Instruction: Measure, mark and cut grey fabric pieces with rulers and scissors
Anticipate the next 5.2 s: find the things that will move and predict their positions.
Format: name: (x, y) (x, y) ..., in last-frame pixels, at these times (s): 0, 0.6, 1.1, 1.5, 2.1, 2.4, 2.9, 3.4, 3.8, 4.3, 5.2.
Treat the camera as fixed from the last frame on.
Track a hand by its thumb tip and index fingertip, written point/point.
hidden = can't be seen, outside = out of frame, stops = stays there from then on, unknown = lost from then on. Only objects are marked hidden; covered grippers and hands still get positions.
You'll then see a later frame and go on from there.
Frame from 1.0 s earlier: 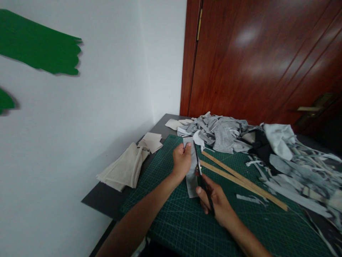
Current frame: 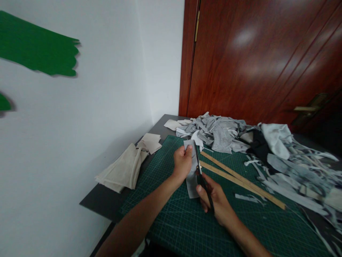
grey fabric strip: (192, 170) (193, 170) (193, 169) (192, 170) (192, 170) (190, 171) (190, 181) (195, 175) (194, 172) (194, 171) (210, 169)
black scissors: (201, 178) (201, 178) (201, 178) (200, 178) (215, 168) (218, 167) (224, 164) (232, 164) (237, 166) (241, 170) (241, 170)
left hand: (192, 145)/(191, 154) (193, 145)/(190, 155) (192, 145)/(191, 155) (192, 145)/(190, 155) (191, 142)/(190, 153) (195, 143)/(191, 154) (203, 150)/(197, 160) (197, 144)/(200, 149) (191, 144)/(195, 146) (189, 146)/(194, 146) (210, 159)/(210, 159)
right hand: (195, 184)/(191, 173) (196, 184)/(191, 173) (194, 187)/(190, 175) (195, 185)/(191, 174) (203, 175)/(209, 162) (209, 173)/(212, 160) (213, 170)/(217, 157) (235, 178)/(233, 164) (246, 181)/(239, 171) (202, 186)/(188, 179) (214, 167)/(211, 173)

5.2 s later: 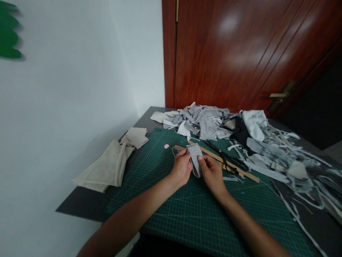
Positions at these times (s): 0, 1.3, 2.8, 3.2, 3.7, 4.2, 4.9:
grey fabric strip: (196, 158) (191, 158) (192, 159) (189, 158) (187, 157) (185, 162) (193, 163)
left hand: (195, 148)/(195, 148) (192, 146)/(190, 148) (191, 144)/(193, 146) (187, 140)/(189, 144) (182, 138)/(184, 141) unknown
right hand: (199, 156)/(197, 162) (191, 161)/(194, 173) (191, 161)/(191, 172) (190, 162)/(194, 159) (190, 162)/(192, 166) (194, 170)/(187, 160) (194, 164)/(187, 164)

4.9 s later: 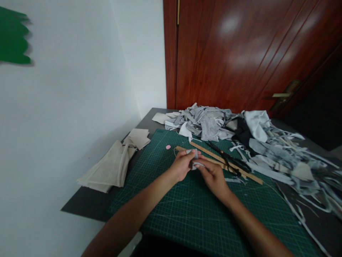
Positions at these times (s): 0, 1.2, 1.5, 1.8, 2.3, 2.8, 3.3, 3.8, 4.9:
grey fabric strip: (195, 163) (201, 162) (201, 160) (201, 162) (202, 161) (202, 157) (202, 158) (202, 158) (201, 164)
left hand: (198, 148)/(200, 153) (201, 160)/(206, 157) (203, 161)/(210, 160) (205, 162)/(211, 160) (203, 161)/(203, 160) (201, 155)/(195, 154) (204, 157)/(199, 153) (205, 156)/(201, 158) (201, 157)/(199, 160)
right hand: (196, 165)/(189, 165) (196, 162)/(197, 163) (198, 161)/(206, 160) (197, 161)/(203, 158) (199, 162)/(201, 159) (203, 157)/(204, 154) (203, 157)/(203, 157) (204, 156)/(202, 155) (208, 162)/(196, 160)

